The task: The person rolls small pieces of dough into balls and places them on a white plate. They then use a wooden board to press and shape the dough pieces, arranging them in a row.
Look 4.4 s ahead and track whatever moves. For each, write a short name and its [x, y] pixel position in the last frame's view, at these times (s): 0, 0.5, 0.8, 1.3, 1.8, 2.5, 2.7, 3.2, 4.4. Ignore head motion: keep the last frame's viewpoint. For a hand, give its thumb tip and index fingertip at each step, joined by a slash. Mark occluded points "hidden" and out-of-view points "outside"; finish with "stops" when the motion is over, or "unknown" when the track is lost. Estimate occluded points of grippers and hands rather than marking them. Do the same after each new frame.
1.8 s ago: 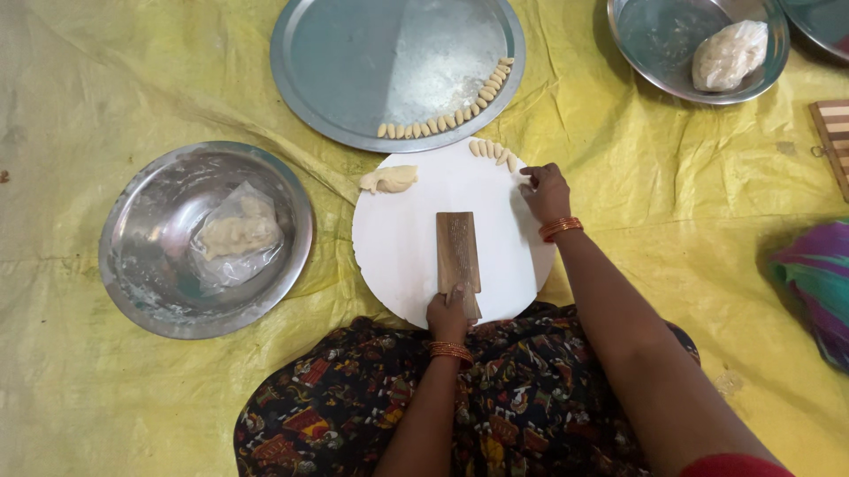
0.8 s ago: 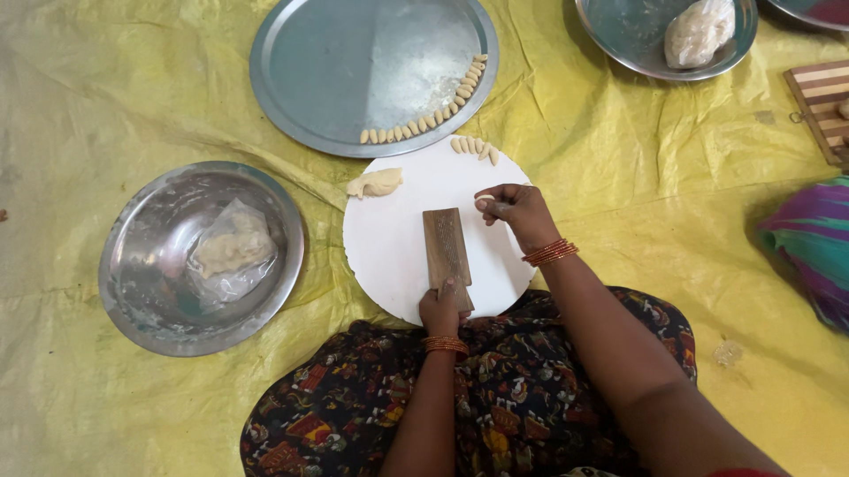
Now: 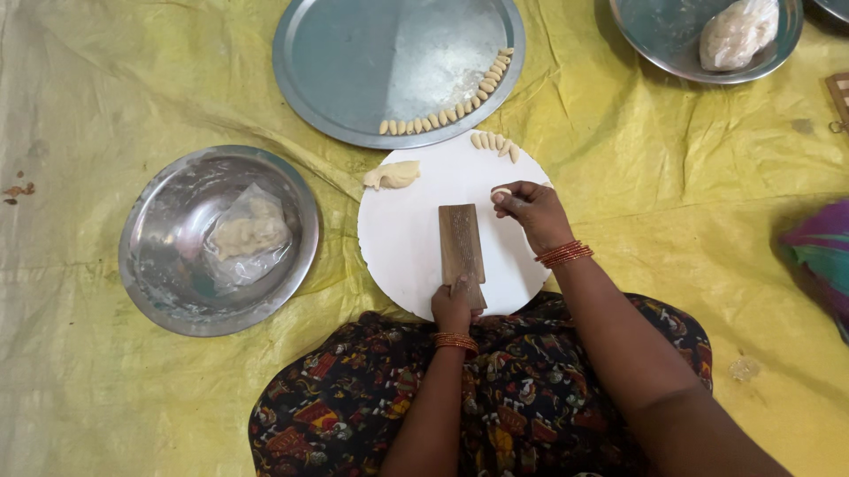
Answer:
small dough piece: [500, 192] [462, 243] [464, 249] [464, 240] [464, 227] [458, 223] [458, 222] [531, 167] [524, 161]
right hand: [496, 197]/[495, 194] [458, 250]/[466, 241] [459, 255]/[473, 245] [461, 237]/[482, 221] [463, 218]/[483, 212] [463, 231]/[456, 218] [461, 232]/[456, 222] [524, 171]/[531, 165] [528, 193]/[529, 183]

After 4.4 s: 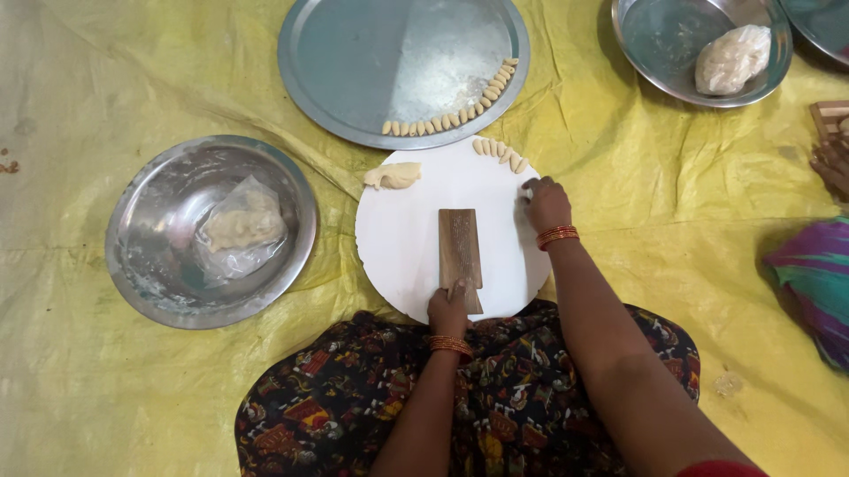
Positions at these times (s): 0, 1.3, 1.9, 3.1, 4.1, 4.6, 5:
small dough piece: [528, 192] [490, 230] [478, 230] [469, 247] [469, 221] [471, 219] [464, 210]
right hand: [525, 200]/[526, 190] [488, 234]/[491, 227] [474, 234]/[481, 226] [465, 254]/[477, 243] [467, 218]/[491, 197] [477, 198]/[479, 198] [469, 222]/[460, 206]

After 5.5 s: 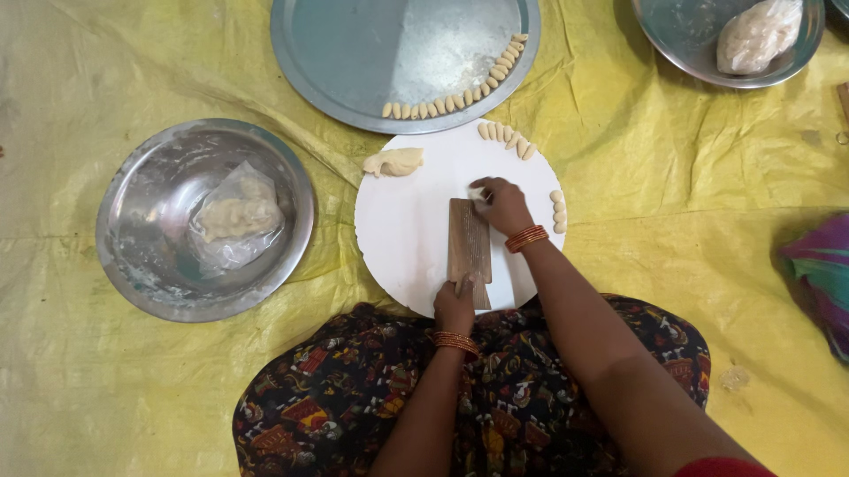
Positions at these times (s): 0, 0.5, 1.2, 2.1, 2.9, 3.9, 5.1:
small dough piece: [476, 193] [542, 157] [536, 159] stops
small dough piece: [556, 196] [556, 196] [556, 196] [514, 189] [475, 241] [475, 221] [545, 173]
right hand: [478, 203]/[473, 187] [539, 161]/[548, 150] [560, 160]/[559, 151] [508, 197]/[510, 187] [472, 245]/[481, 239] [470, 217]/[495, 195] [540, 172]/[550, 164]

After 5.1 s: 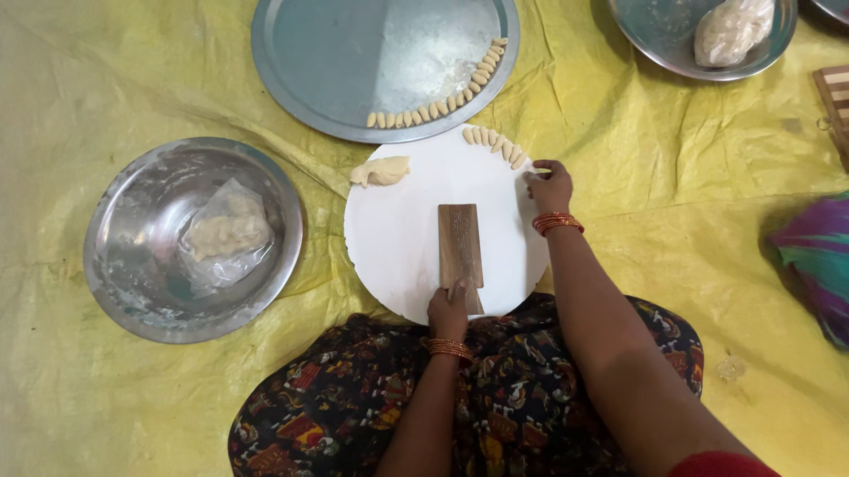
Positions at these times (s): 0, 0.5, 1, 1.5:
small dough piece: [545, 207] [545, 207] [514, 209] [484, 211]
right hand: [525, 174]/[535, 165] [547, 160]/[545, 154] [546, 205]/[543, 198] [482, 218]/[489, 208]

